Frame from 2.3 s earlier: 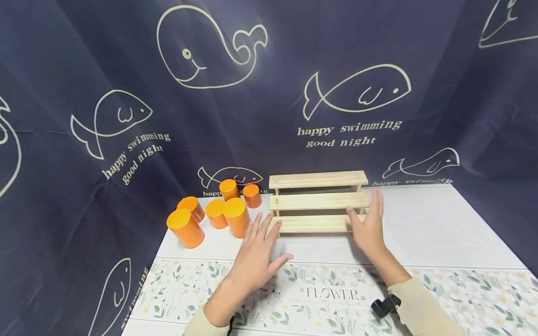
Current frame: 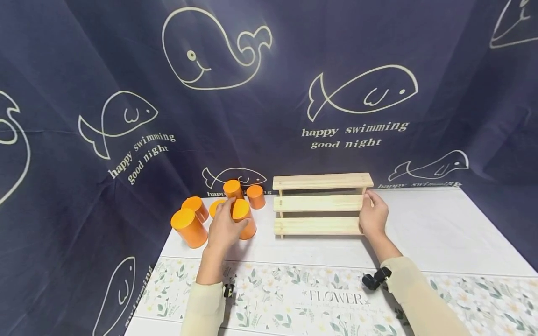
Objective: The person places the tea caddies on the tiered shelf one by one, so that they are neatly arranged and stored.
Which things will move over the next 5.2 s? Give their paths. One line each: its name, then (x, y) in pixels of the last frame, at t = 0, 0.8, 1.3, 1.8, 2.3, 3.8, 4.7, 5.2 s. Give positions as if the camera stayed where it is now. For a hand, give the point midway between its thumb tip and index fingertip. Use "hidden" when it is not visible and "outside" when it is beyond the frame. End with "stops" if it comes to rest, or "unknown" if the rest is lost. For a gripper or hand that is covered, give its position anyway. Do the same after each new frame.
large orange tea caddy: (244, 219) (250, 214) (258, 201) (265, 191) (276, 184) (288, 171) (291, 166) (291, 166)
left hand: (247, 209) (253, 201) (258, 191) (265, 184) (277, 177) (290, 165) (296, 174) (295, 175)

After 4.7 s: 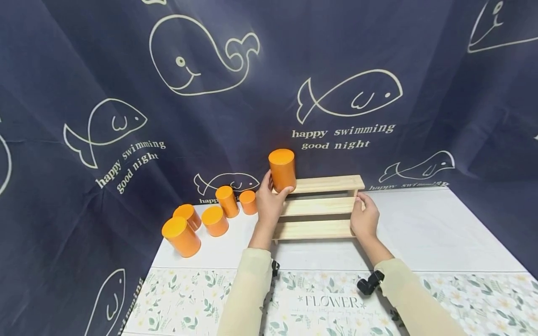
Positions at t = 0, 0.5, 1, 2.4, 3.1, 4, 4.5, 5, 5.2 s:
left hand: (288, 178) (287, 179) (287, 179) (268, 191) (259, 196) (256, 202) (258, 205) (253, 200) (251, 198)

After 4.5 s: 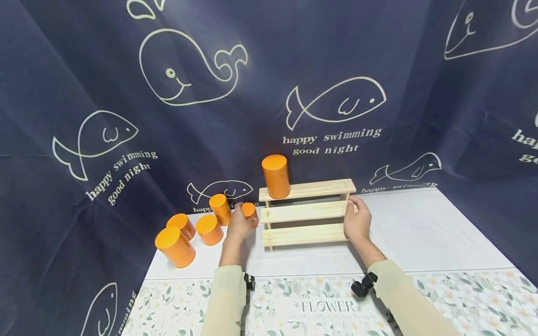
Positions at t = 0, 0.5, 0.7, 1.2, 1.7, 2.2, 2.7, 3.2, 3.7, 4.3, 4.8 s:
small orange tea caddy: (250, 215) (247, 212) (244, 209) (241, 205) (246, 203) (252, 202) (256, 202) (268, 201) (284, 201) (293, 200) (297, 198)
left hand: (252, 212) (247, 207) (245, 205) (241, 201) (245, 197) (253, 196) (259, 195) (270, 194) (288, 195) (298, 195) (304, 194)

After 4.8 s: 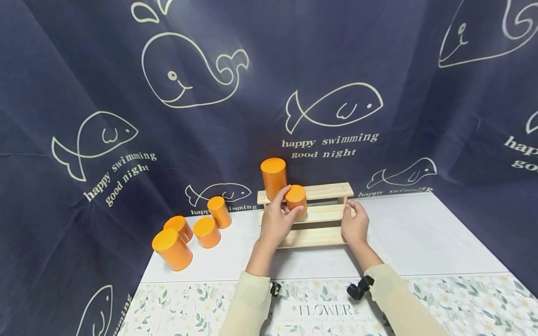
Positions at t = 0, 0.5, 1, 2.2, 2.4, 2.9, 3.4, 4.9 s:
small orange tea caddy: (296, 201) (298, 199) (300, 193) (303, 185) stops
left hand: (302, 197) (304, 196) (307, 192) (308, 187) (307, 186) (308, 184) (310, 182) (289, 198)

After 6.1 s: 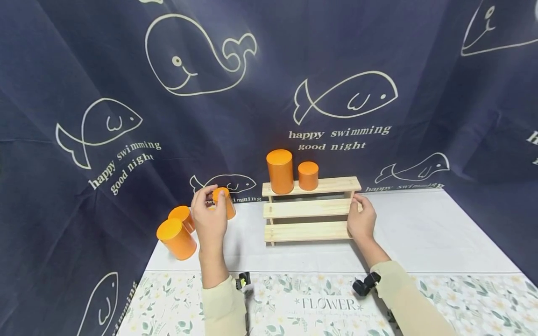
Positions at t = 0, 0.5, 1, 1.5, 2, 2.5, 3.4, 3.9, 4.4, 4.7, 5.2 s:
large orange tea caddy: (177, 239) (177, 239) (177, 239) (177, 239) (176, 238) (177, 239) (188, 228) (194, 226) (202, 223) (208, 219) (213, 215)
left hand: (224, 189) (197, 196) (164, 208) (164, 223) (170, 227) (171, 234) (177, 217) (188, 213) (199, 209) (205, 205) (211, 202)

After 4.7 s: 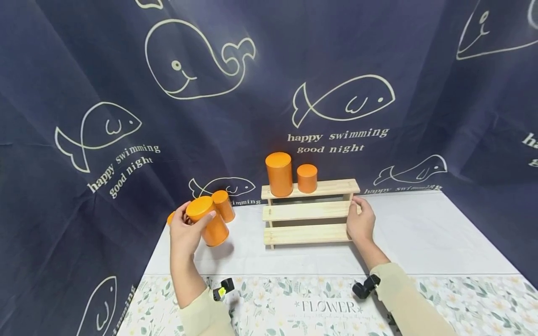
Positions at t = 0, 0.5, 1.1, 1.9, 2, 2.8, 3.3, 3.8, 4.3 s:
large orange tea caddy: (208, 221) (213, 217) (218, 213) (228, 210) (230, 210) (252, 205) (264, 206) (275, 206) (282, 203)
left hand: (204, 208) (210, 205) (216, 203) (229, 199) (231, 199) (256, 194) (269, 194) (280, 194) (286, 193)

